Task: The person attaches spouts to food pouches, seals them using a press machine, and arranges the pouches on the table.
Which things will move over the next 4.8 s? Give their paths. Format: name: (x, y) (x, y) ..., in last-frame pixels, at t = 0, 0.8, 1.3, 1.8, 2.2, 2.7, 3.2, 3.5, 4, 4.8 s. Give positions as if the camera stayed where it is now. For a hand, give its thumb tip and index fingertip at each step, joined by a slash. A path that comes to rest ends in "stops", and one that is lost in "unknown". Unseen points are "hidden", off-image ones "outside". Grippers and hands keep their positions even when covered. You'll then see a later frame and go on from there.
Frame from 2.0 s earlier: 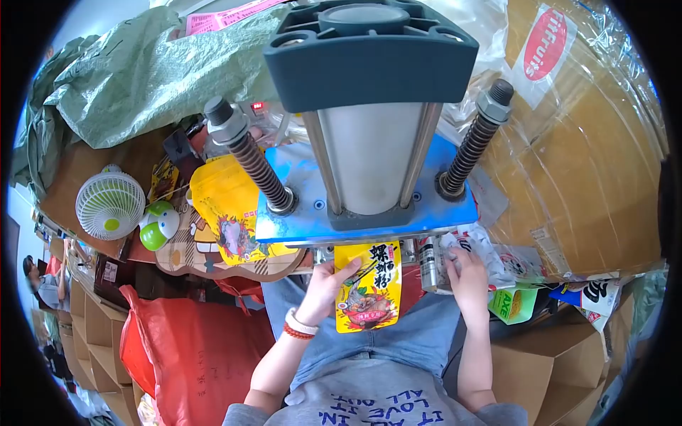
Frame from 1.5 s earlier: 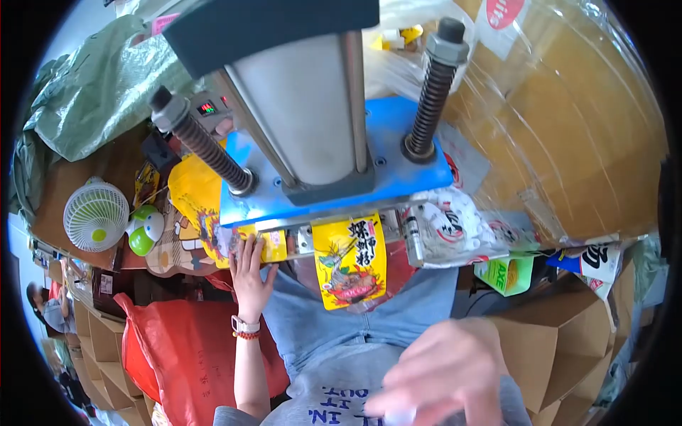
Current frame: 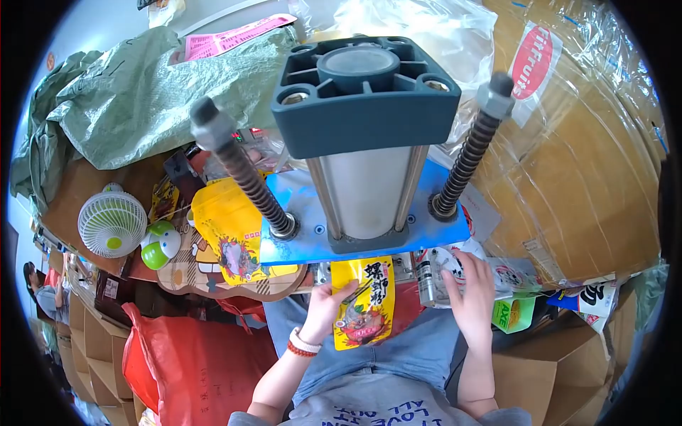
yellow food pouch: (243, 241) (307, 314) (366, 308) (368, 298) (368, 298) hidden hidden hidden hidden hidden
yellow food pouch: hidden (243, 241) (243, 241) (243, 244) (301, 309) (368, 311) (367, 301) (367, 301) hidden hidden
yellow food pouch: hidden hidden hidden hidden (241, 241) (241, 241) (244, 249) (294, 306) (369, 318) (368, 306)
yellow food pouch: hidden hidden hidden hidden hidden hidden hidden (239, 243) (239, 243) (285, 297)
white plastic spout: hidden (358, 324) (362, 261) hidden hidden hidden hidden hidden hidden hidden
white plastic spout: hidden hidden hidden (444, 276) (349, 314) (363, 261) hidden hidden hidden hidden
white plastic spout: hidden hidden hidden hidden hidden hidden (448, 304) (373, 330) (364, 266) hidden
left hand: (354, 285)/(359, 283) (297, 332)/(308, 317) (357, 294)/(362, 294) (298, 282)/(272, 256) (293, 329)/(303, 314) (355, 295)/(361, 295) (296, 288)/(274, 263) (292, 323)/(298, 311) (356, 300)/(359, 302) (286, 315)/(290, 302)
right hand: (448, 274)/(456, 259) (368, 348)/(367, 331) (436, 288)/(445, 266) (444, 282)/(443, 268) (371, 332)/(363, 319) (435, 305)/(447, 287) (434, 314)/(442, 298) (370, 345)/(375, 328) (404, 320)/(418, 286) (400, 343)/(409, 313)

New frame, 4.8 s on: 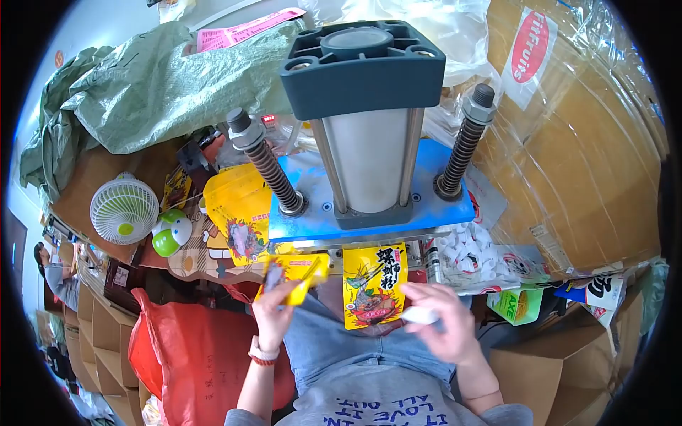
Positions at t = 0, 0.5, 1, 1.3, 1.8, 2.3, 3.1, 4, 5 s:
yellow food pouch: (292, 278) (374, 299) (373, 286) (373, 286) (373, 286) hidden hidden hidden hidden
yellow food pouch: (247, 223) (247, 223) (247, 223) (284, 272) (268, 278) (339, 311) (382, 303) (377, 286) hidden
yellow food pouch: hidden hidden hidden hidden hidden (250, 222) (250, 222) (283, 265) (333, 304)
white plastic spout: (419, 315) (380, 272) hidden hidden hidden hidden hidden hidden hidden
white plastic spout: hidden hidden hidden (434, 309) (389, 325) (365, 336) (384, 266) hidden hidden
white plastic spout: hidden hidden hidden hidden hidden hidden hidden (456, 263) (382, 321)
left hand: (293, 299)/(297, 285) (361, 299)/(362, 296) (321, 259)/(310, 244) (287, 291)/(287, 279) (280, 300)/(286, 286) (326, 329)/(334, 315) (370, 299)/(371, 298) (291, 288)/(290, 269) (322, 333)/(337, 322)
right hand: (404, 324)/(415, 294) (389, 313)/(408, 271) (441, 292)/(451, 280) (416, 320)/(433, 295) (366, 347)/(380, 320) (365, 351)/(366, 332) (402, 303)/(411, 263) (454, 268)/(456, 255) (383, 341)/(398, 333)

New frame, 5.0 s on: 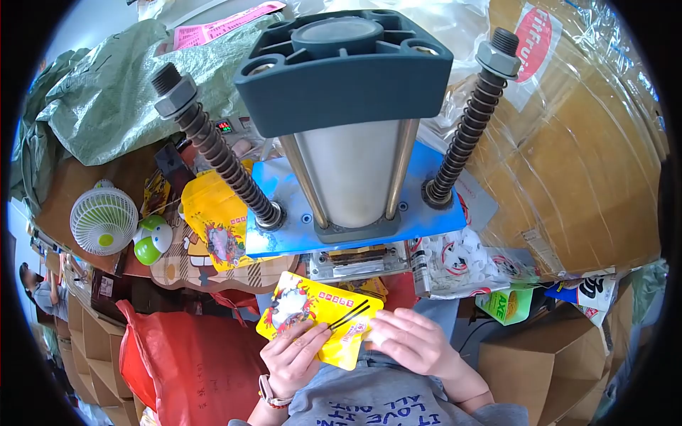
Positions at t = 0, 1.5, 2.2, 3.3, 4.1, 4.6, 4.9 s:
yellow food pouch: (319, 318) (362, 304) (361, 294) hidden hidden hidden hidden
yellow food pouch: (228, 229) (228, 229) (263, 269) (360, 293) (361, 275) hidden hidden
yellow food pouch: hidden hidden hidden (223, 226) (313, 311) (357, 292) (346, 294)
white plastic spout: (370, 333) (357, 262) hidden hidden hidden hidden hidden
left hand: (308, 345)/(324, 334) (349, 298)/(354, 296) (283, 290)/(277, 270) (341, 271)/(342, 269) (309, 335)/(325, 321) (349, 274)/(355, 275) (333, 271)/(333, 263)
right hand: (372, 353)/(387, 345) (437, 317)/(440, 313) (449, 267)/(456, 249) (436, 271)/(437, 254) (359, 338)/(360, 319) (426, 294)/(433, 273) (445, 290)/(445, 281)

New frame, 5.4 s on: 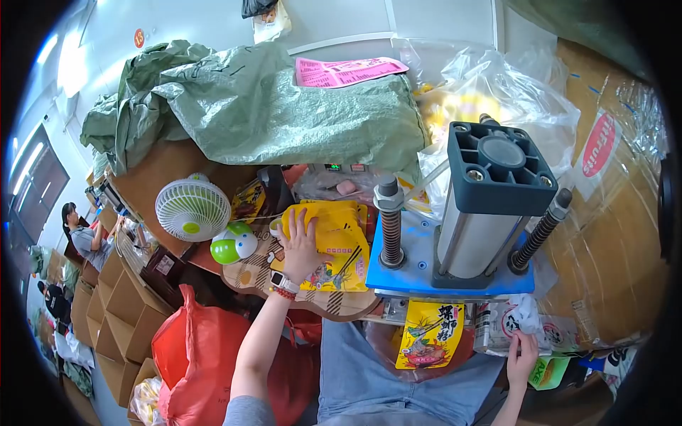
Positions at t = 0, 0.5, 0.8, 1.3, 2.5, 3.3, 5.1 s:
stack of yellow pouches: (332, 253) (327, 242) (330, 262) (334, 265) (314, 255) (321, 245) (308, 266)
left hand: (329, 259)/(314, 219) (313, 269)/(317, 244) (348, 292)/(336, 261) (363, 299)/(353, 253) (310, 276)/(295, 265) (310, 238)/(298, 230) (350, 268)/(344, 244)
right hand: (516, 338)/(516, 335) (517, 339)/(518, 335) (518, 340)/(518, 336) (509, 321)/(512, 313) (344, 270)/(366, 251) (365, 247)/(382, 235) (511, 314)/(518, 303)

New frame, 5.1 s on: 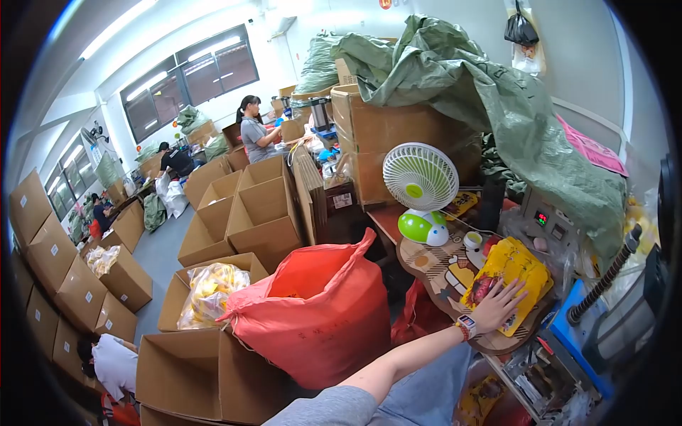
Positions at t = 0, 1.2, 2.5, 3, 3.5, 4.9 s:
stack of yellow pouches: (504, 288) (532, 287) stops
yellow food pouch: hidden (527, 385) (547, 391) hidden hidden hidden
yellow food pouch: hidden (524, 300) (510, 376) (520, 401) (525, 398) hidden
yellow food pouch: hidden hidden (520, 303) (520, 303) (505, 316) (524, 400)
white plastic spout: hidden hidden (519, 403) (546, 376) hidden hidden
left hand: (516, 311)/(526, 289) (490, 398)/(507, 396) (488, 388)/(500, 385) (529, 389)/(527, 393) (488, 354)/(502, 333) (486, 350)/(500, 331)
right hand: outside/(572, 423) (509, 423)/(528, 409) (512, 419)/(527, 406) outside/(577, 418) outside/(564, 425) outside

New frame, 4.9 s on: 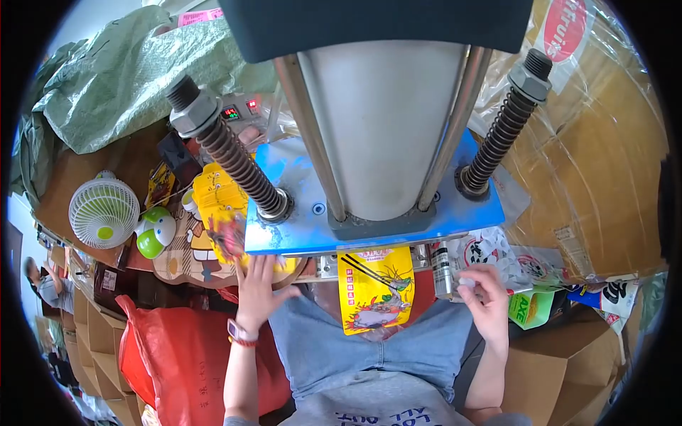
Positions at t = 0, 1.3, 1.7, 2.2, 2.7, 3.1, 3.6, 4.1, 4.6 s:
yellow food pouch: (245, 243) (374, 289) (374, 289) (374, 289) hidden hidden hidden hidden hidden
yellow food pouch: hidden (233, 231) (284, 286) (372, 324) (376, 289) (376, 289) hidden hidden hidden
yellow food pouch: hidden hidden (235, 233) (235, 233) (235, 233) (279, 284) (375, 326) (379, 291) (379, 291)
yellow food pouch: hidden hidden hidden hidden hidden (237, 237) (237, 237) (237, 237) (302, 302)
white plastic spout: hidden hidden (459, 311) (383, 312) hidden hidden hidden hidden hidden
white plastic spout: hidden hidden hidden hidden hidden (447, 304) (389, 312) hidden hidden
left hand: (285, 281)/(274, 255) (301, 255)/(287, 241) (284, 305)/(282, 295) (361, 332)/(358, 323) (310, 262)/(298, 250) (280, 304)/(282, 297) (365, 335)/(363, 323) (336, 269)/(334, 261) (305, 319)/(304, 311)
right hand: (462, 288)/(463, 275) (455, 273)/(452, 255) (442, 320)/(463, 302) (384, 342)/(398, 303) (457, 262)/(454, 244) (443, 313)/(449, 300) (389, 339)/(394, 299) (451, 255)/(451, 242) (379, 340)/(379, 324)

